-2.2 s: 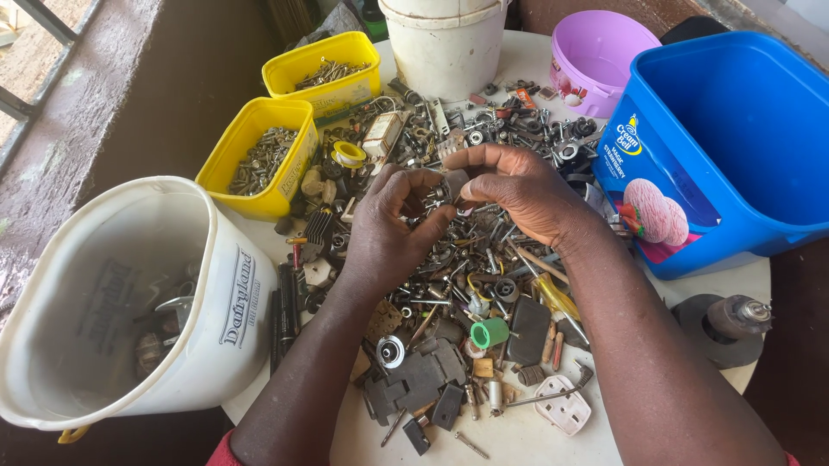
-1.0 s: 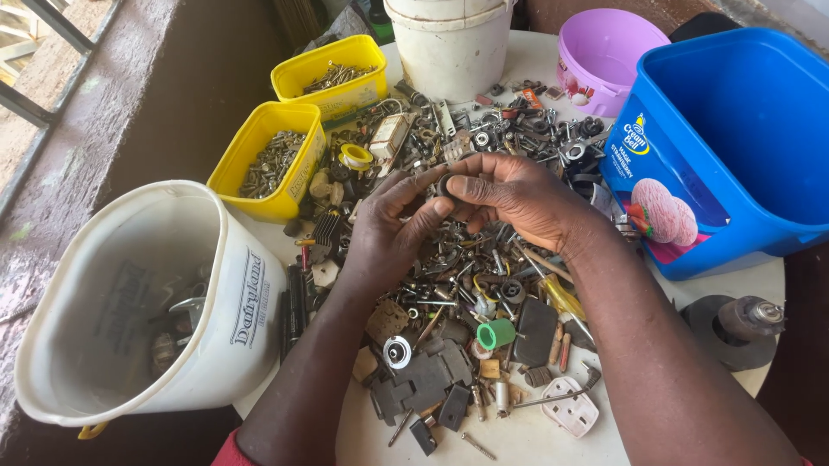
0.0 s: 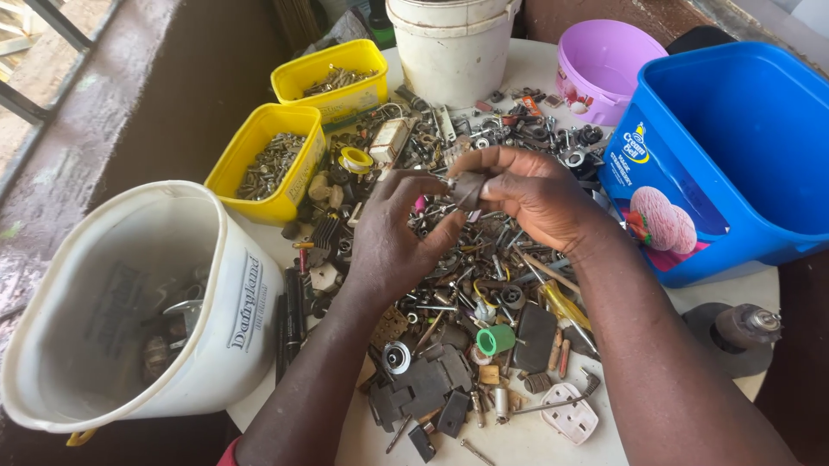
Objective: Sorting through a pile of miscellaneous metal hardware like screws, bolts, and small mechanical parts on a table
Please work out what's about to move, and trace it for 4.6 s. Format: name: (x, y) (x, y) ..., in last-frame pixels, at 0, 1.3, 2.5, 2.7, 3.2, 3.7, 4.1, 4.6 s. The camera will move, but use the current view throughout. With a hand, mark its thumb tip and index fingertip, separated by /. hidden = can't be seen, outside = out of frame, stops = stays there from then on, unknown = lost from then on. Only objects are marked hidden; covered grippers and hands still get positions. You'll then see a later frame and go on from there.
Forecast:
dark cylindrical motor rotor with bearing: (469, 190) (446, 181) (474, 209) (475, 212) (467, 205) (484, 184) (465, 190) (463, 199)
left hand: (455, 212)/(441, 190) (443, 202)/(431, 197) (456, 216)/(463, 186) (459, 224)/(467, 197) (453, 220)/(444, 220) (454, 215)/(447, 220) (469, 212)/(444, 177) (461, 219)/(446, 189)
right hand: (482, 193)/(459, 165) (449, 185)/(437, 168) (481, 208)/(454, 196) (477, 214)/(451, 198) (475, 203)/(449, 187) (490, 172)/(453, 164) (484, 175)/(447, 169) (478, 182)/(444, 181)

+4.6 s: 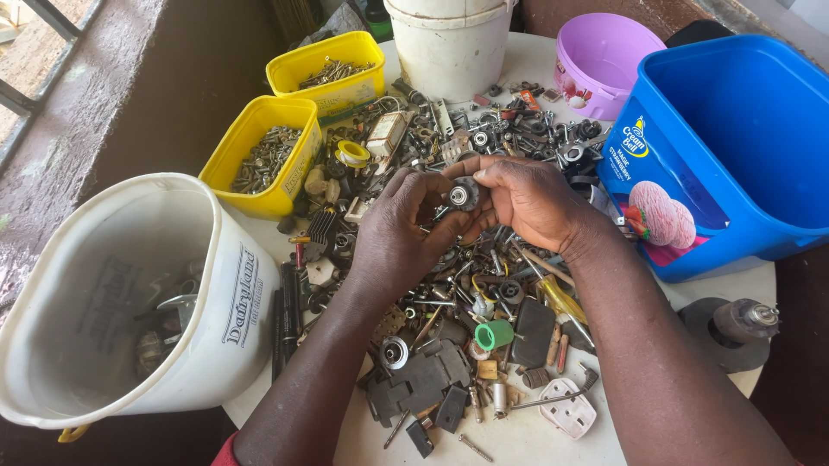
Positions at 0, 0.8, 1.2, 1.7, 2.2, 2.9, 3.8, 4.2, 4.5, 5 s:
dark cylindrical motor rotor with bearing: (464, 194) (452, 197) (482, 168) (721, 260) (771, 348) hidden (783, 343) stops
dark cylindrical motor rotor with bearing: hidden hidden hidden (513, 182) (513, 182) (513, 182) (494, 163) (453, 193) (451, 192) (440, 201)
left hand: (462, 214)/(447, 184) (425, 191)/(439, 187) (415, 186)/(432, 177) (413, 192)/(431, 183) (406, 197)/(427, 184) (419, 192)/(432, 185) (431, 189)/(427, 166) (461, 210)/(444, 168) (450, 203)/(440, 177) (444, 201)/(446, 174)
right hand: (479, 177)/(444, 176) (467, 175)/(436, 173) (490, 127)/(457, 152) (742, 279)/(706, 225) (761, 365)/(790, 358) (729, 336)/(731, 317) (505, 181)/(485, 126) (464, 212)/(451, 161) (462, 224)/(452, 194) (460, 190)/(446, 191)

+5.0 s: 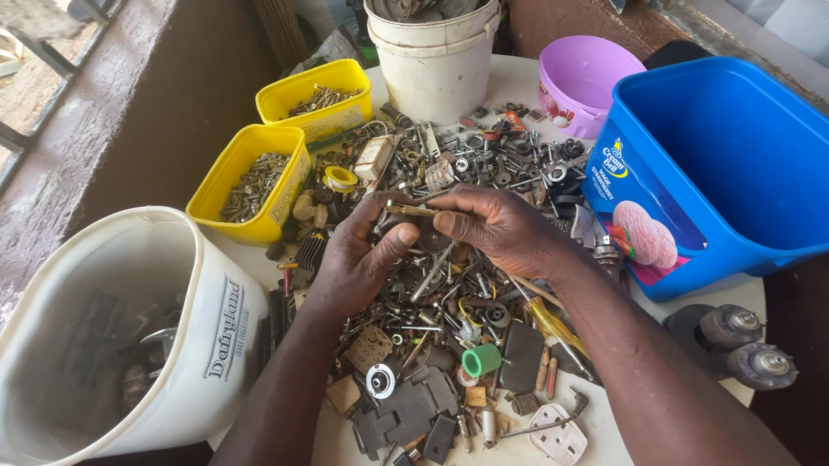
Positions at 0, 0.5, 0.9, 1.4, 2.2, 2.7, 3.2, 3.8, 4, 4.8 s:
dark cylindrical motor rotor with bearing: (417, 229) (421, 250) (424, 248) (422, 247) (415, 239) (390, 226) (385, 224) (390, 227) (395, 220) (458, 205)
left hand: (418, 231)/(421, 203) (420, 237)/(420, 204) (415, 224)/(420, 205) (411, 223)/(419, 205) (397, 220)/(405, 200) (368, 206)/(380, 189) (354, 198)/(370, 191) (381, 201)/(374, 191) (367, 198)/(378, 193) (456, 247)/(429, 220)
right hand: (437, 218)/(425, 218) (427, 227)/(423, 234) (437, 208)/(437, 228) (426, 226)/(418, 233) (425, 215)/(425, 243) (450, 222)/(444, 215) (405, 251)/(404, 221) (407, 247)/(403, 224) (420, 233)/(404, 212) (466, 211)/(448, 184)

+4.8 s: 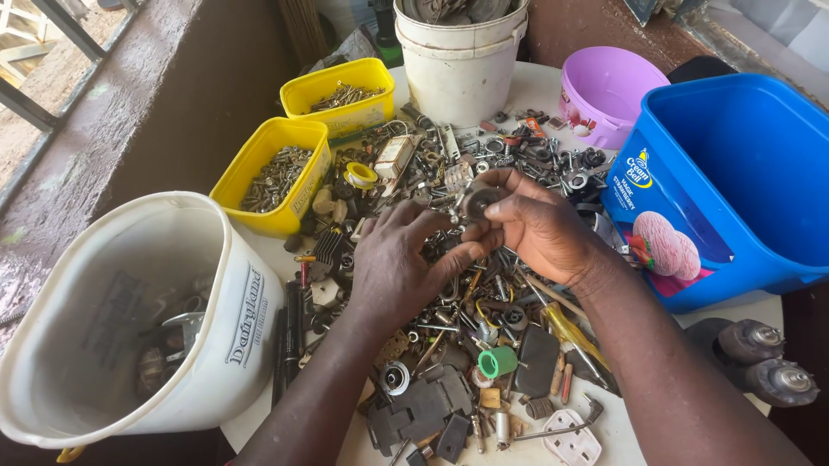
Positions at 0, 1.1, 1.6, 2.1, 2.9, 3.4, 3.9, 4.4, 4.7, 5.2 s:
dark cylindrical motor rotor with bearing: (481, 205) (462, 212) (468, 213) (464, 212) (494, 201) (464, 209) (471, 212) (461, 207) (465, 200) (468, 214)
left hand: (480, 246)/(453, 218) (428, 214)/(441, 198) (443, 214)/(447, 193) (439, 216)/(440, 202) (454, 226)/(444, 205) (460, 226)/(454, 199) (454, 224)/(438, 221) (467, 230)/(448, 229) (449, 221)/(449, 222) (423, 226)/(430, 227)
right hand: (489, 211)/(472, 183) (472, 204)/(446, 190) (465, 206)/(443, 191) (461, 200)/(444, 188) (499, 168)/(467, 171) (471, 216)/(448, 189) (479, 210)/(458, 196) (466, 199)/(463, 180) (467, 218)/(452, 185) (450, 231)/(446, 187)

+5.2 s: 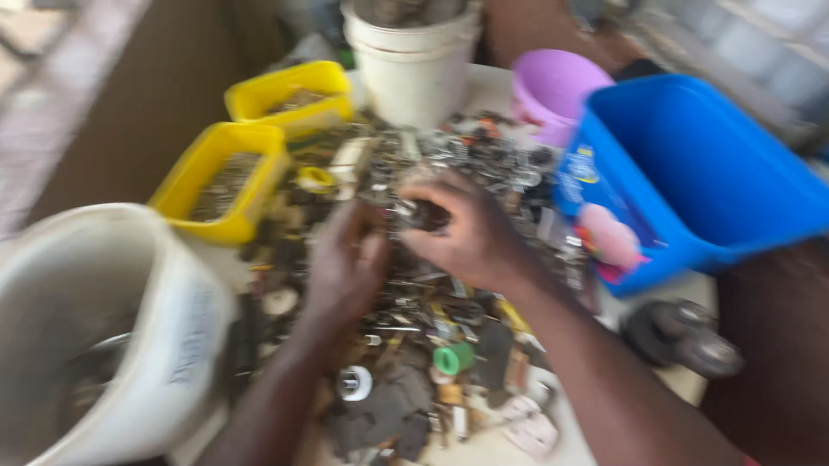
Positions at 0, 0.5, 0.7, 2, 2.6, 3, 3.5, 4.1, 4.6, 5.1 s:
dark cylindrical motor rotor with bearing: (422, 214) (575, 359) (722, 367) (701, 352) (711, 348) stops
dark cylindrical magnetic rotor: (527, 180) (527, 180) (527, 180) (527, 180) (527, 180) (527, 180) (499, 176) (460, 172) (417, 203) (436, 202)
left hand: (379, 227)/(386, 228) (381, 233)/(383, 235) (382, 239)/(385, 241) (383, 234)/(385, 235) (379, 233)/(380, 237) (378, 230)/(381, 231) (374, 226)/(379, 215) (371, 217)/(375, 206) (399, 220)/(393, 191) (381, 215)/(381, 192)
right hand: (406, 231)/(399, 188) (562, 379)/(576, 333) (709, 396)/(739, 354) (668, 369)/(731, 281) (565, 364)/(596, 299) (480, 315)/(497, 261) (516, 188)/(519, 172) (458, 180)/(454, 154) (419, 224)/(425, 190) (449, 210)/(440, 184)

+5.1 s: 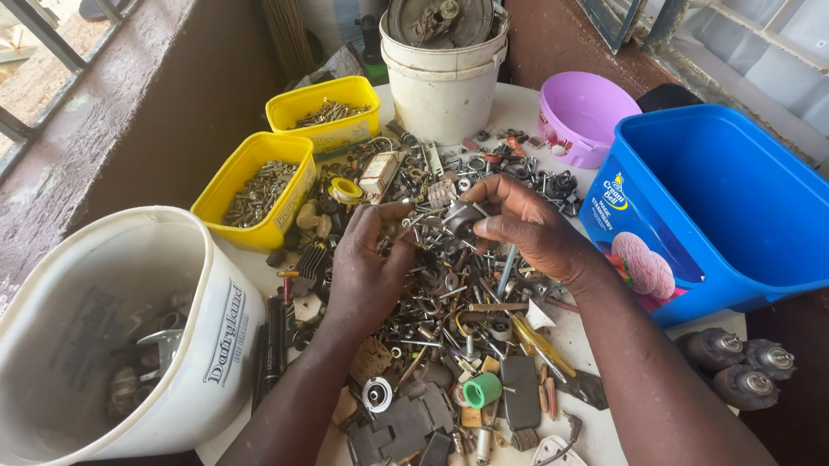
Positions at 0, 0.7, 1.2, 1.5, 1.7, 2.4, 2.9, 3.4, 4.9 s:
dark cylindrical magnetic rotor: (465, 220) (452, 221) (462, 227) (467, 202) (477, 192) (448, 202) (441, 217) (440, 219) (460, 223)
left hand: (410, 230)/(412, 208) (462, 259)/(428, 192) (459, 256)/(444, 207) (466, 251)/(451, 244) (450, 246)/(447, 243) (432, 241)/(394, 177) (419, 222)/(421, 217) (464, 254)/(433, 193) (424, 236)/(414, 233)
right hand: (477, 228)/(468, 202) (465, 223)/(454, 196) (451, 224)/(447, 194) (449, 196)/(460, 178) (480, 171)/(478, 179) (472, 219)/(440, 185) (452, 228)/(430, 203) (460, 201)/(434, 198) (461, 195)/(434, 213)

